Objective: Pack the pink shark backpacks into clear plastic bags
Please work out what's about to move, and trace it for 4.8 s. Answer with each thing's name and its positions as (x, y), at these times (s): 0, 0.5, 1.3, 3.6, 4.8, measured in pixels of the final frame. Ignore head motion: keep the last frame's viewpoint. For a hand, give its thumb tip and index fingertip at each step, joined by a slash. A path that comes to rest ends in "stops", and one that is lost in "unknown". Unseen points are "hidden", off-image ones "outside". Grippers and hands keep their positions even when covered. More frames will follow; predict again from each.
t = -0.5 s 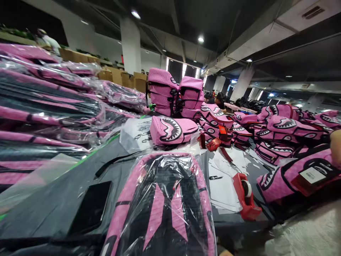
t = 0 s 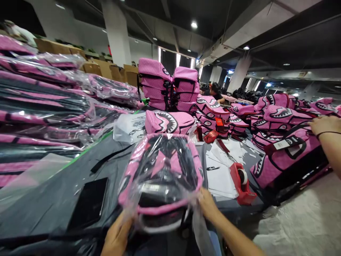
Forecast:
pink shark backpack: (163, 174) (169, 171) (169, 171) hidden (166, 173)
clear plastic bag: (163, 181) (164, 185) (164, 185) (164, 188) (166, 185)
left hand: (137, 201)/(138, 199) (183, 241)/(182, 227) (206, 219)/(200, 222) unknown
right hand: (195, 192)/(195, 199) (206, 211)/(209, 195) (214, 218)/(212, 223) (226, 210)/(225, 206) (229, 210)/(231, 218)

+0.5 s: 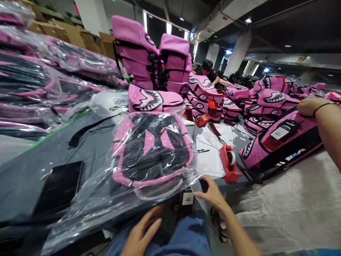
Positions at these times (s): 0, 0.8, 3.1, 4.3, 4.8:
pink shark backpack: (153, 151) (153, 151) hidden (145, 153) (145, 153)
clear plastic bag: (147, 167) (147, 167) (145, 169) (150, 166) (143, 177)
left hand: (169, 215)/(169, 203) (191, 195)/(187, 199) unknown
right hand: (193, 189)/(197, 175) (200, 194)/(198, 198) (212, 187)/(211, 183) (214, 187)/(216, 194) (221, 212)/(224, 225)

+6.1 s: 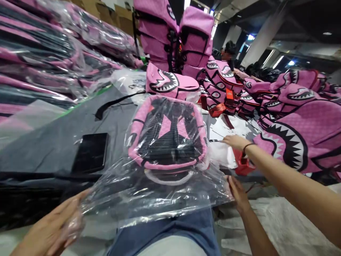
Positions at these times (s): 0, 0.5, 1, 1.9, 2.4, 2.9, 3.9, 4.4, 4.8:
clear plastic bag: (163, 156) (164, 152) (167, 144) (168, 142) (167, 140) (165, 139) (167, 145) (172, 143) (172, 142)
right hand: (227, 179)/(224, 180) (235, 183)/(229, 186) (225, 160)/(220, 165) (238, 156)/(236, 159) (250, 159)/(251, 168) (243, 170)/(240, 178) (181, 169)/(188, 158) (227, 158)/(228, 161) (257, 166)/(254, 169)

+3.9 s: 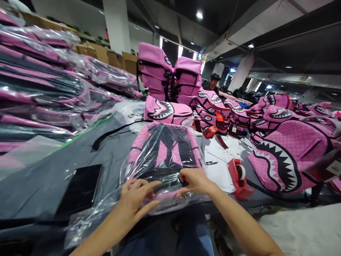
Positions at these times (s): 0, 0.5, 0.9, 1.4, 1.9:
left hand: (157, 196)/(158, 187) (137, 191)/(138, 190) (135, 191)/(135, 194) (135, 189)/(134, 193) (138, 187)/(135, 193)
right hand: (177, 196)/(183, 183) (221, 179)/(223, 182) (253, 184)/(252, 188) (253, 183)/(254, 187) (216, 184)/(219, 195)

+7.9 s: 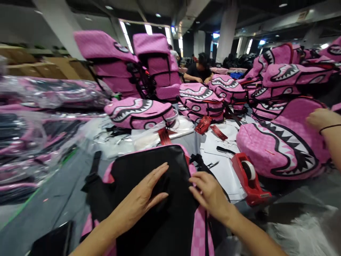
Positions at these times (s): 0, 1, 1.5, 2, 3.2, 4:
pink shark backpack: (149, 206) (155, 196) (135, 202) (148, 197) (121, 222) (152, 198)
left hand: (162, 190)/(165, 168) (92, 172)/(92, 177) (25, 182)/(47, 187) (130, 155)/(124, 164) (188, 162)/(192, 147) unknown
right hand: (190, 190)/(186, 186) (90, 189)/(92, 188) (83, 185)/(67, 176) outside/(170, 255) (180, 161)/(190, 156) (158, 152)/(163, 142)

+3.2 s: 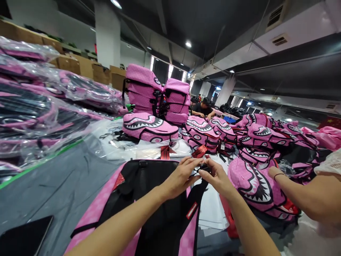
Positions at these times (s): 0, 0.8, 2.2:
right hand: (200, 171)/(202, 171) (162, 168)/(167, 160) (161, 168)/(162, 164)

